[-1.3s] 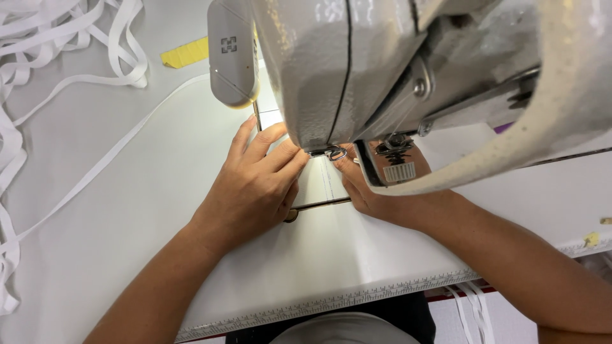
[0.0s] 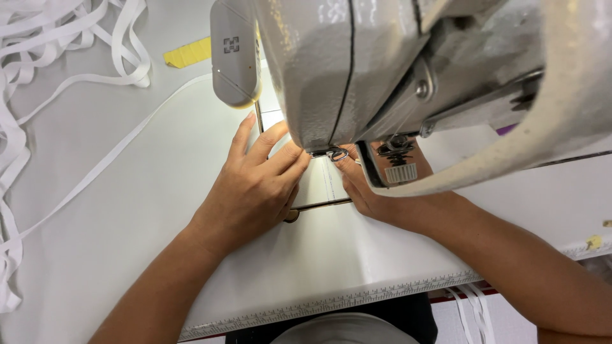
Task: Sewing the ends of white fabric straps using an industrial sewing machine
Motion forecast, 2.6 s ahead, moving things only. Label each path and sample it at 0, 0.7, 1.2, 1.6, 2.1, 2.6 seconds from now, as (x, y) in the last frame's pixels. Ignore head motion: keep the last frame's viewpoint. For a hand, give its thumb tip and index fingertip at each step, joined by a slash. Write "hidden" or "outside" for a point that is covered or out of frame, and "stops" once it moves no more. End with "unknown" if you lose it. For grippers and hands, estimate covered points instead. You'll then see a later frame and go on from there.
right hand: (349, 167)/(345, 161) (373, 163)/(361, 160) (355, 169)/(350, 156) (348, 168)/(345, 148) (349, 165)/(351, 155) (349, 156)/(348, 143)

